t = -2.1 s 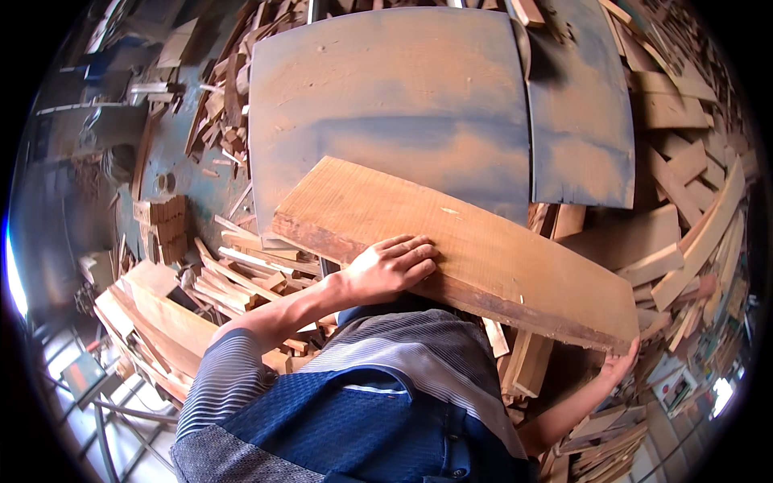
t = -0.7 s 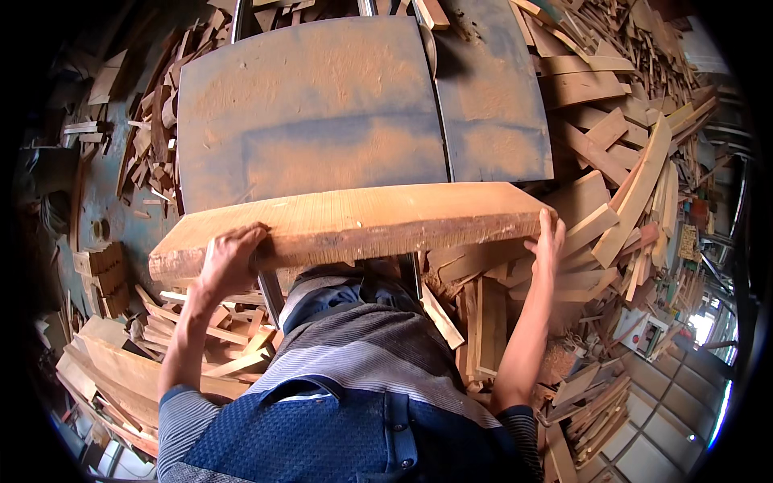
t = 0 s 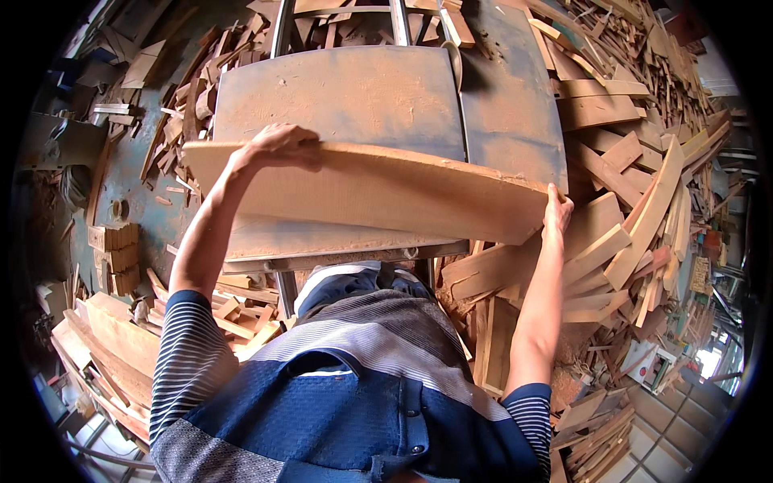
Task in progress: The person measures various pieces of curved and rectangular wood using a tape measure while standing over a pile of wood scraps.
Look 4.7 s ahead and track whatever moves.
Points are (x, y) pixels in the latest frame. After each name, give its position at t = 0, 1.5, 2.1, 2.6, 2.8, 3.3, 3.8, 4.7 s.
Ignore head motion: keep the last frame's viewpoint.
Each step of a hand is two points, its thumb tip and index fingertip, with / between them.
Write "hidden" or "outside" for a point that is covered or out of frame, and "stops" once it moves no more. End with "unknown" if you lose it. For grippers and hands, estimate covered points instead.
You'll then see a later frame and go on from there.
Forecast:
wide light-brown plank with bark edge: (380, 191) (387, 212) (402, 205) stops
left hand: (310, 168)/(305, 151) (319, 186)/(302, 184) (313, 183)/(300, 179) (337, 207)/(324, 191) (379, 229)/(372, 210) (386, 242)/(380, 218) (391, 256)/(390, 229) (379, 259)/(378, 221)
right hand: (548, 183)/(558, 194) (495, 203)/(521, 192) (462, 268)/(475, 262) (416, 346)/(419, 343) (416, 341)/(418, 338) (430, 331)/(427, 332) (427, 338)/(424, 338) (443, 345)/(445, 346)

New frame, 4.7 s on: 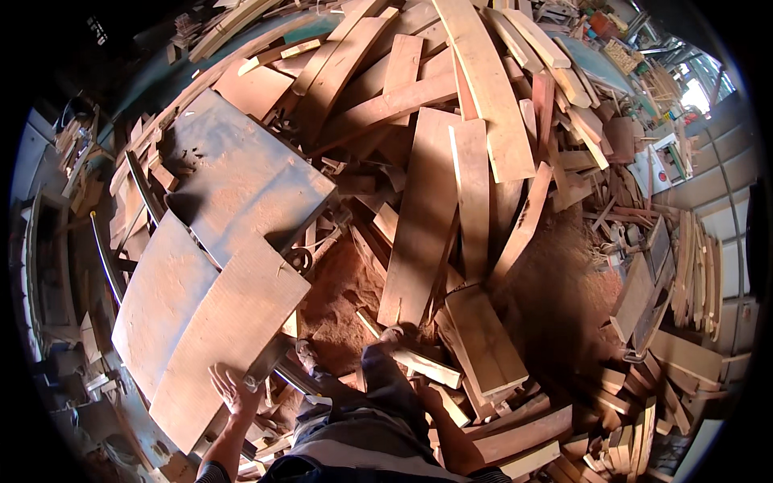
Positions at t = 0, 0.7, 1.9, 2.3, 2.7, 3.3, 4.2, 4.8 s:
left hand: (259, 386)/(224, 366) (257, 383)/(229, 370) (259, 392)/(233, 379) (262, 388)/(237, 376) (257, 384)/(238, 373) (253, 376)/(239, 369) (259, 383)/(230, 370) (253, 375)/(222, 363)
right hand: (409, 393)/(416, 390) (430, 372)/(433, 369) (431, 342)/(429, 341) (416, 260)/(416, 259) (369, 223)/(369, 219) (330, 256)/(332, 252) unknown

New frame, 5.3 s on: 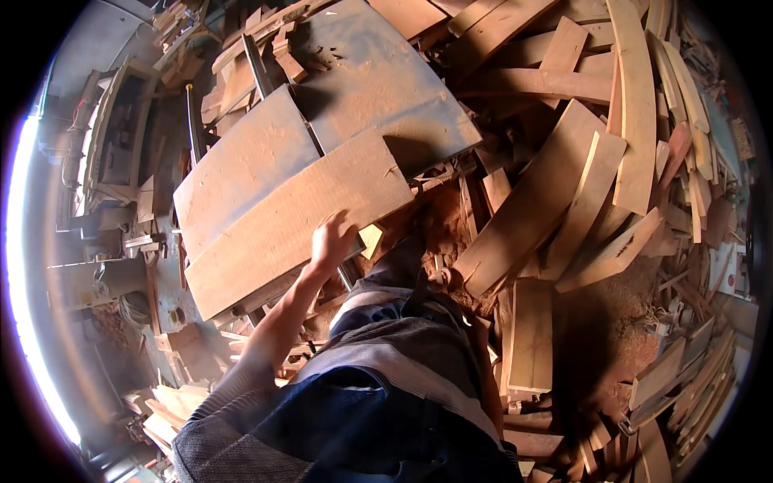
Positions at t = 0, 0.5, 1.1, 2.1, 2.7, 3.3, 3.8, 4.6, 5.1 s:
left hand: (352, 228)/(342, 213) (388, 179)/(380, 173) (386, 173)/(379, 172) (397, 173)/(397, 176) (374, 165)/(368, 159) (380, 158)/(374, 151) (375, 154)/(367, 151) (396, 175)/(386, 170) (399, 169)/(387, 166)

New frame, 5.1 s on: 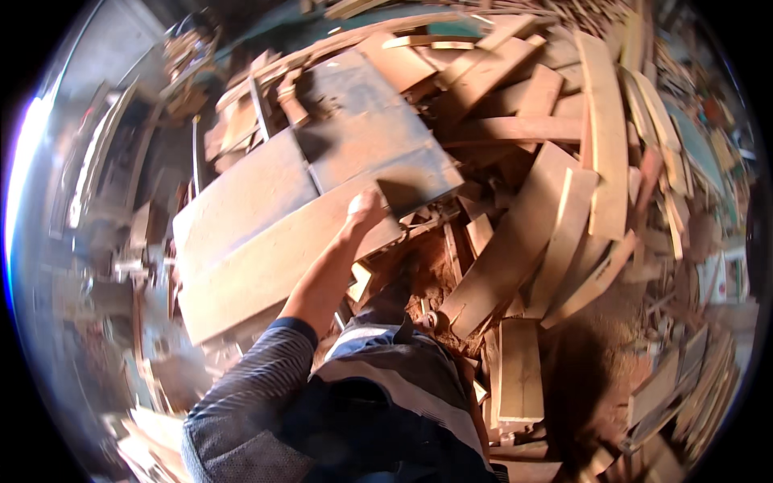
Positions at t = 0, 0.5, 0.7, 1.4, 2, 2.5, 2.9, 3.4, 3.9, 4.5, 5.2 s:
reddish-brown rectangular board: hidden hidden hidden (342, 442) (342, 442) (342, 442) (342, 442) (342, 442) (345, 441) (353, 435) (399, 428)
left hand: (386, 212)/(375, 209) (390, 228)/(385, 225) (382, 265)/(378, 265) (286, 312)/(292, 322) (348, 316)/(353, 323) (394, 334)/(400, 341) (386, 348)/(393, 352) (370, 393)/(372, 397) outside (348, 481)/outside (415, 479)/outside
right hand: (448, 361)/(456, 359) (460, 347)/(462, 344) (462, 305)/(461, 303) (399, 220)/(399, 228) (391, 211)/(397, 226) (383, 211)/(388, 228) (384, 212)/(389, 230) (385, 205)/(387, 220) (384, 191)/(396, 199) (392, 181)/(405, 186) (392, 186)/(402, 196)

